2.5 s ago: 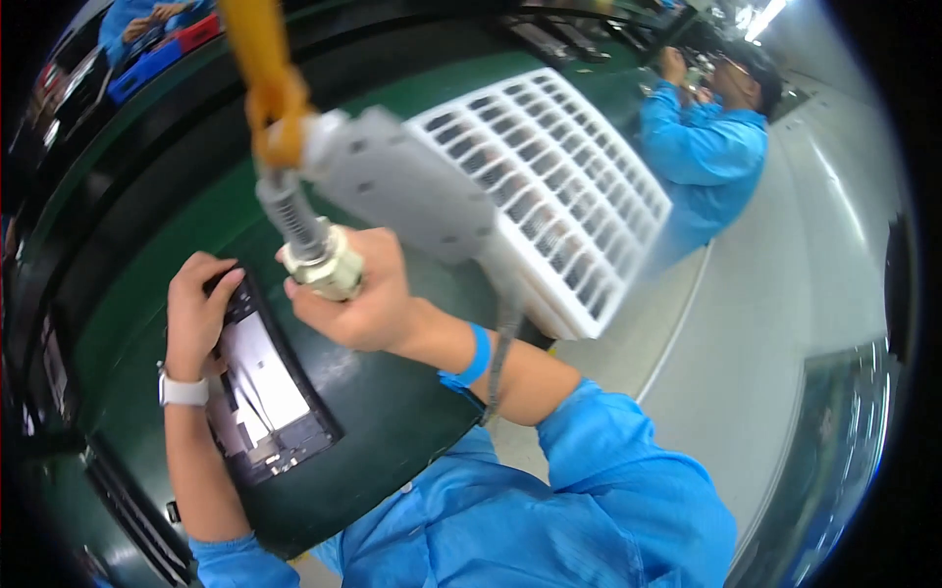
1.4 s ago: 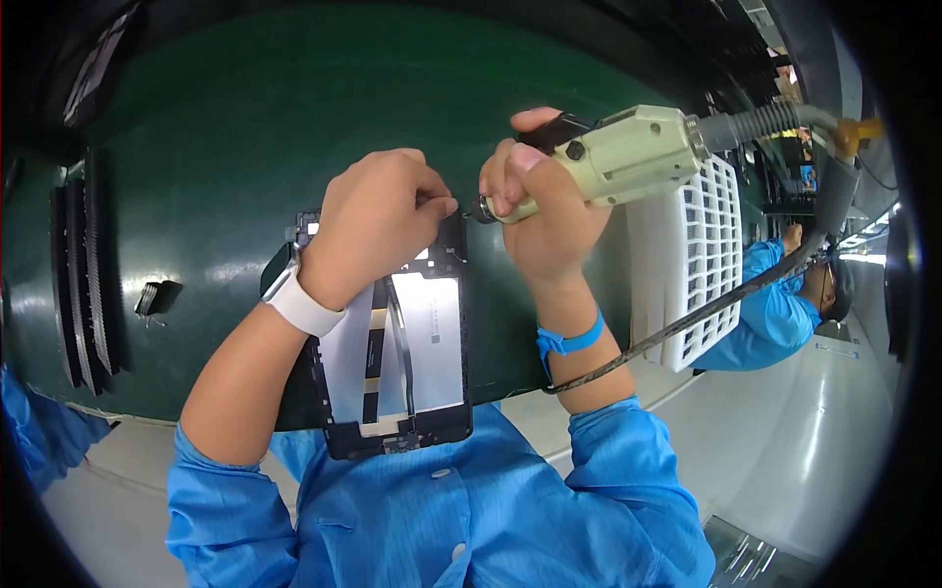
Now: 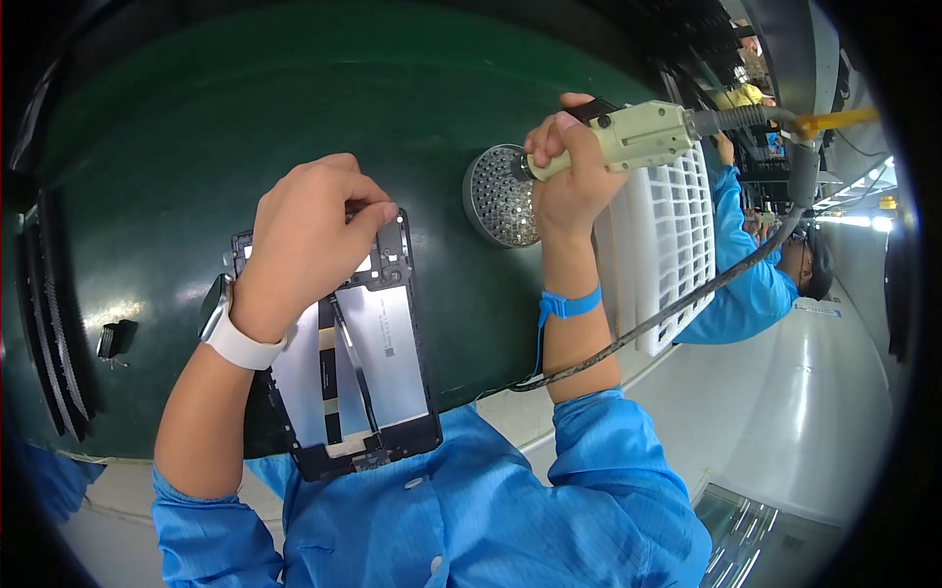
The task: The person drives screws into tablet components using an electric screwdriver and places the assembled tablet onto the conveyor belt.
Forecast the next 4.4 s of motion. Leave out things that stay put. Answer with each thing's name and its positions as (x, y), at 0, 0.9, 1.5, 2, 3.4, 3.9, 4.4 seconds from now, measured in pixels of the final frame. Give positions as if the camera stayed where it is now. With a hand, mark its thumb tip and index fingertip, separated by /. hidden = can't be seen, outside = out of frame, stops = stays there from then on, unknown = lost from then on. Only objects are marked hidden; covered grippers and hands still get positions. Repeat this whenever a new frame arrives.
pale green electric screwdriver: (626, 140) (617, 136) (602, 141) (644, 144) (536, 193) (625, 189) (627, 199)
left hand: (379, 208)/(377, 207) (377, 207)/(375, 210) (385, 197)/(374, 199) (387, 195)/(380, 198) (382, 203)/(380, 202) (384, 243)/(388, 207) (379, 236)/(387, 205)
right hand: (563, 115)/(563, 101) (562, 112)/(560, 104) (587, 95)/(579, 70) (596, 118)/(580, 84) (424, 207)/(424, 156) (561, 169)/(561, 130) (552, 171)/(561, 135)

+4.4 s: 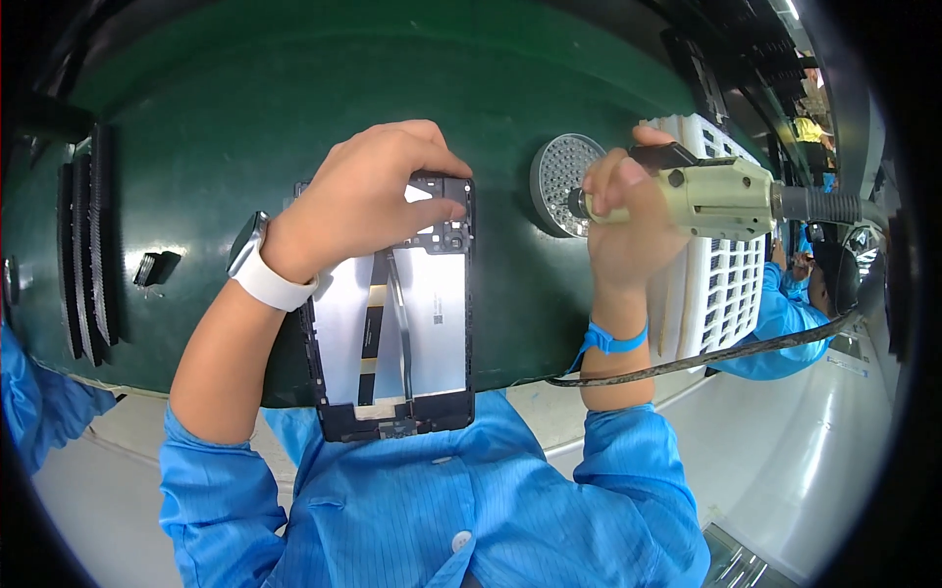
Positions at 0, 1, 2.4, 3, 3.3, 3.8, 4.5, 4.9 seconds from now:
pale green electric screwdriver: (692, 198) (616, 176) (590, 177) (602, 179) (596, 177) (603, 175) (583, 190) (697, 213)
left hand: (448, 205)/(460, 176) (450, 169)/(456, 165) (444, 166)/(448, 167) (439, 162)/(445, 164) (442, 168)/(445, 169) (440, 166)/(449, 168) (435, 172)/(444, 173) (454, 201)/(454, 175)
right hand: (624, 162)/(635, 129) (570, 154)/(539, 87) (539, 170)/(500, 110) (549, 154)/(509, 98) (558, 146)/(506, 100) (570, 140)/(518, 112) (540, 165)/(494, 112) (705, 179)/(670, 95)

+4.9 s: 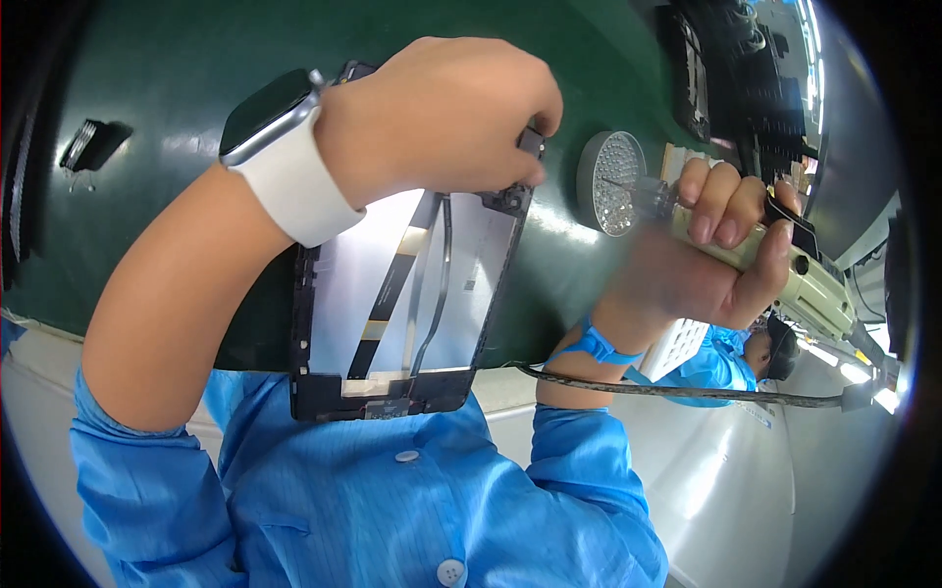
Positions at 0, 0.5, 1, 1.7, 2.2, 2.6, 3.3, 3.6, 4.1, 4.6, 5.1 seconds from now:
pale green electric screwdriver: (773, 265) (751, 269) (741, 271) (704, 211) (692, 193) (684, 175) (684, 179) (697, 209) (691, 192) (706, 199) (698, 204)
open black tablet assembly: (405, 257) (445, 248) (486, 258) (639, 331) (648, 360) (629, 367) (758, 124) outside hidden hidden hidden
open black tablet assembly: (689, 73) (689, 73) (689, 73) (689, 73) (689, 73) (689, 73) (689, 73) (689, 73) (689, 73) (682, 12) outside
left hand: (521, 151)/(528, 123) (497, 156)/(536, 132) (465, 231)/(502, 176) (448, 209)/(486, 166) (448, 205)/(485, 173) (428, 304)/(484, 238) (365, 76)/(409, 21) outside (582, 46)/outside outside outside
right hand: (785, 243)/(792, 174) (723, 227)/(737, 191) (704, 220)/(725, 198) (674, 170)/(695, 159) (666, 153)/(679, 146) (667, 157)/(697, 143) (669, 174)/(691, 152) (691, 192)/(718, 179) (676, 190)/(713, 172) (699, 195)/(725, 173) (694, 190)/(717, 180)

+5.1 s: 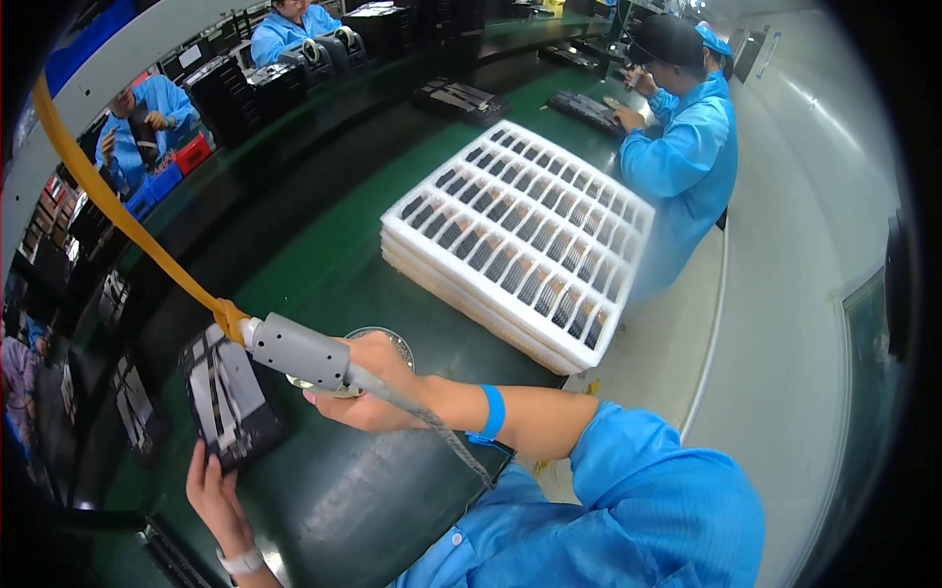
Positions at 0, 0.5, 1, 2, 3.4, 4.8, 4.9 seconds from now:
pale green electric screwdriver: (327, 382) (337, 378) (342, 374) (342, 376) (339, 386) (350, 332) (348, 325)
open black tablet assembly: (228, 394) (253, 459) (273, 457) (270, 453) (280, 446) (293, 444) (291, 441)
left hand: (210, 459)/(201, 438) (299, 534)/(260, 516) (338, 537)/(295, 522) (338, 524)/(292, 518) (220, 553)/(205, 549) (254, 359)/(247, 354) (262, 359)/(256, 356)
right hand: (311, 394)/(302, 371) (314, 408)/(294, 371) (318, 402)/(303, 374) (315, 405)/(305, 378) (312, 413)/(296, 379) (315, 383)/(309, 355) (317, 372)/(306, 336)

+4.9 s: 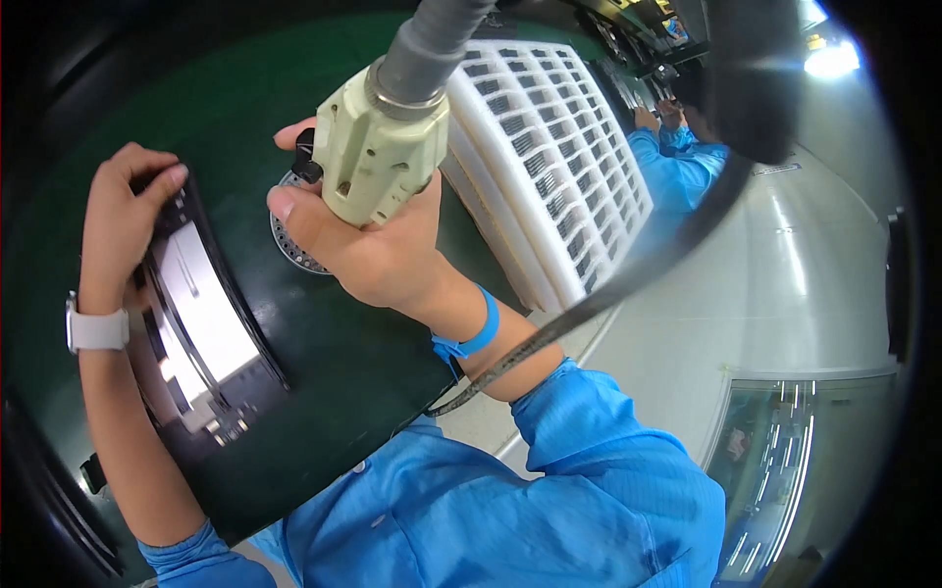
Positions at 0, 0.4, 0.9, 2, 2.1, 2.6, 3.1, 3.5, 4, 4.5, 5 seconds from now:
pale green electric screwdriver: (374, 147) (338, 96) (388, 91) (423, 84) (422, 110) (218, 231) (203, 242) (231, 237) (224, 269) (215, 268) (224, 269)
open black tablet assembly: (194, 316) (219, 386) (235, 442) (239, 444) (242, 449) (245, 444) stops
left hand: (174, 172)/(167, 167) (202, 263)/(186, 248) (220, 310)/(217, 296) (218, 311)/(216, 301) (217, 307)/(219, 299) (213, 306)/(215, 300) (213, 308)/(214, 306) (224, 317)/(221, 294) (237, 324)/(231, 311) stops
right hand: (280, 206)/(296, 138) (252, 152)/(274, 86) (306, 98)/(301, 87) (344, 81)/(335, 79) (348, 95)/(316, 72) (175, 256)/(162, 229) (166, 270)/(158, 249) (202, 243)/(161, 193) (203, 269)/(155, 205) (196, 288)/(156, 232) (197, 290)/(159, 235)

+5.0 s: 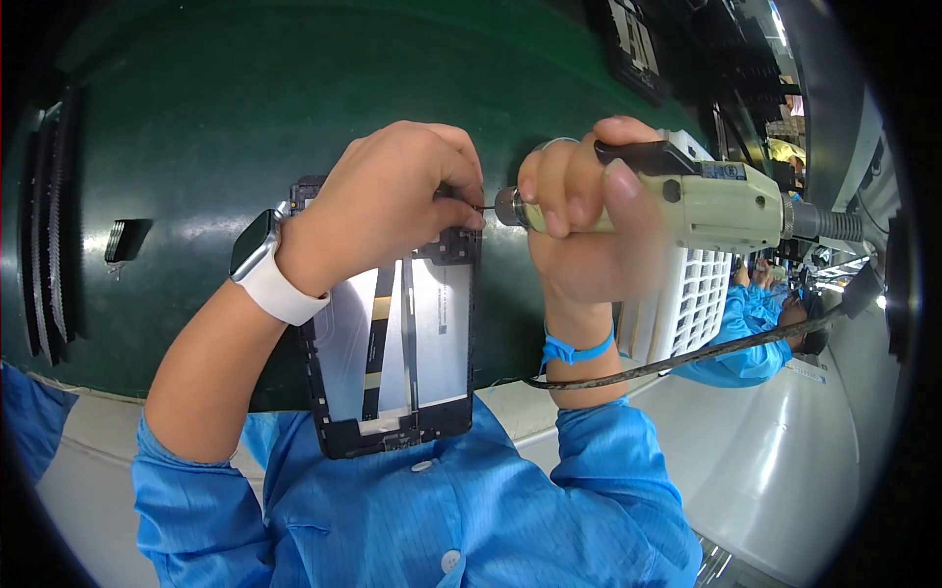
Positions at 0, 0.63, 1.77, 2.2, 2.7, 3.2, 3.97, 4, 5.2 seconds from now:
pale green electric screwdriver: (680, 201) (678, 201) (632, 218) (639, 202) (689, 217) (669, 219) (619, 194) (616, 193) (657, 191)
open black tablet assembly: (390, 316) (387, 317) (384, 316) (396, 330) (417, 326) (432, 315) (372, 5) outside outside
open black tablet assembly: (630, 43) (630, 43) (630, 43) (630, 43) (630, 43) (630, 43) (630, 43) (630, 43) outside
left hand: (462, 217)/(472, 202) (463, 211)/(470, 192) (453, 197)/(464, 183) (459, 206)/(458, 196) (431, 268)/(446, 232) (425, 335)/(438, 299) (283, 138)/(318, 94) (272, 95)/(308, 53) outside
right hand: (616, 181)/(604, 120) (610, 177)/(600, 120) (521, 203)/(531, 168) (522, 199)/(529, 160) (633, 183)/(642, 154) (606, 185)/(630, 170) (600, 187)/(627, 163) (598, 186)/(623, 160) (618, 166)/(639, 158)

